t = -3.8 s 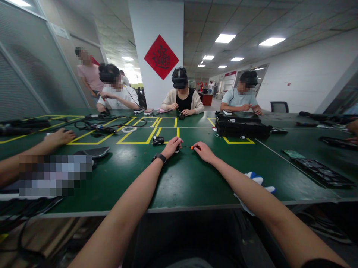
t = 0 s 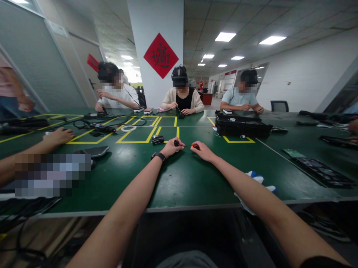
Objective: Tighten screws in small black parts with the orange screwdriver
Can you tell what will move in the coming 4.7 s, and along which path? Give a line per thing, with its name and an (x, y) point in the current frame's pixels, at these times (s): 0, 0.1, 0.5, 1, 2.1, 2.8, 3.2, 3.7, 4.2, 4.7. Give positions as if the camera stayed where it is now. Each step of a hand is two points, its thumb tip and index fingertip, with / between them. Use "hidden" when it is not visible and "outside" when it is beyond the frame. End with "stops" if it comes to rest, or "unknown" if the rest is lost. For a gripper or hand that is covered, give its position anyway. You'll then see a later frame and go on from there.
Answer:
orange and black screwdriver: (193, 147) (193, 147) (192, 148) (193, 147) (198, 147) (199, 147) (211, 144) (203, 143) stops
left hand: (184, 148)/(181, 145) (184, 148)/(181, 145) (184, 148)/(181, 145) (184, 147)/(182, 144) (181, 139)/(181, 144) (181, 139)/(182, 144) (183, 143)/(183, 139) (183, 143)/(181, 142) (180, 136)/(184, 142) (180, 136)/(184, 141)
right hand: (193, 148)/(192, 147) (194, 147)/(192, 148) (194, 147)/(193, 149) (194, 147)/(192, 149) (189, 147)/(189, 145) (189, 145)/(190, 147) (205, 137)/(199, 142) (197, 142)/(198, 142) (195, 143)/(196, 143) (194, 145)/(195, 143)

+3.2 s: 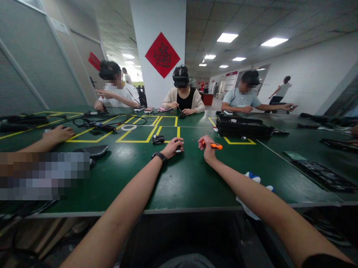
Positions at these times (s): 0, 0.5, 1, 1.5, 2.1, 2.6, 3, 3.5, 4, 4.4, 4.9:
orange and black screwdriver: (213, 145) (205, 144) stops
left hand: (184, 144)/(183, 140) (184, 143)/(182, 142) (181, 136)/(185, 142) stops
right hand: (206, 138)/(200, 143) (198, 143)/(199, 142) (196, 143)/(197, 144) (195, 145)/(196, 144) (197, 143)/(195, 143) stops

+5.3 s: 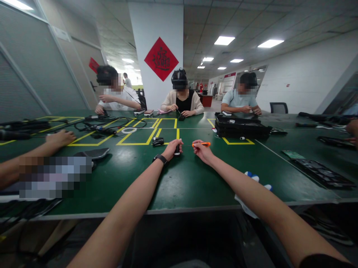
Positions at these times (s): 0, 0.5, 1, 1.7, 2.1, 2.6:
orange and black screwdriver: (201, 144) (201, 144) (202, 144) (202, 143) (201, 144) (193, 148)

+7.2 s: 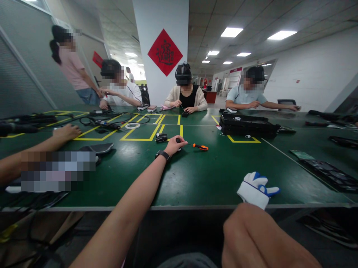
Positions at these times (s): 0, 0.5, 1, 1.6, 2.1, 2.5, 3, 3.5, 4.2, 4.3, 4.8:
left hand: (187, 143)/(184, 142) (187, 143)/(184, 142) (187, 143)/(184, 142) (188, 145)/(183, 143) (181, 136)/(183, 141) stops

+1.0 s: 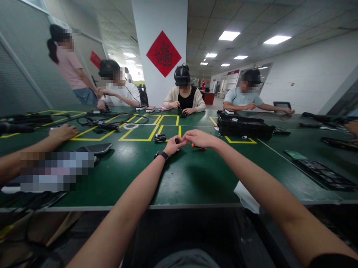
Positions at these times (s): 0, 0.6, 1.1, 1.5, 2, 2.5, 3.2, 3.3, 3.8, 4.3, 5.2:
left hand: (186, 144)/(183, 142) (187, 145)/(182, 144) (180, 136)/(182, 141) stops
right hand: (186, 140)/(184, 144) (195, 147)/(194, 146) (196, 145)/(194, 149) (196, 147)/(194, 147) stops

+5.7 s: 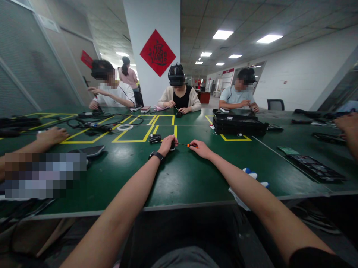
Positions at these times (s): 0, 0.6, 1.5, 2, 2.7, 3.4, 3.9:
left hand: (174, 135)/(177, 141) (181, 146)/(179, 141) (181, 144)/(180, 142) stops

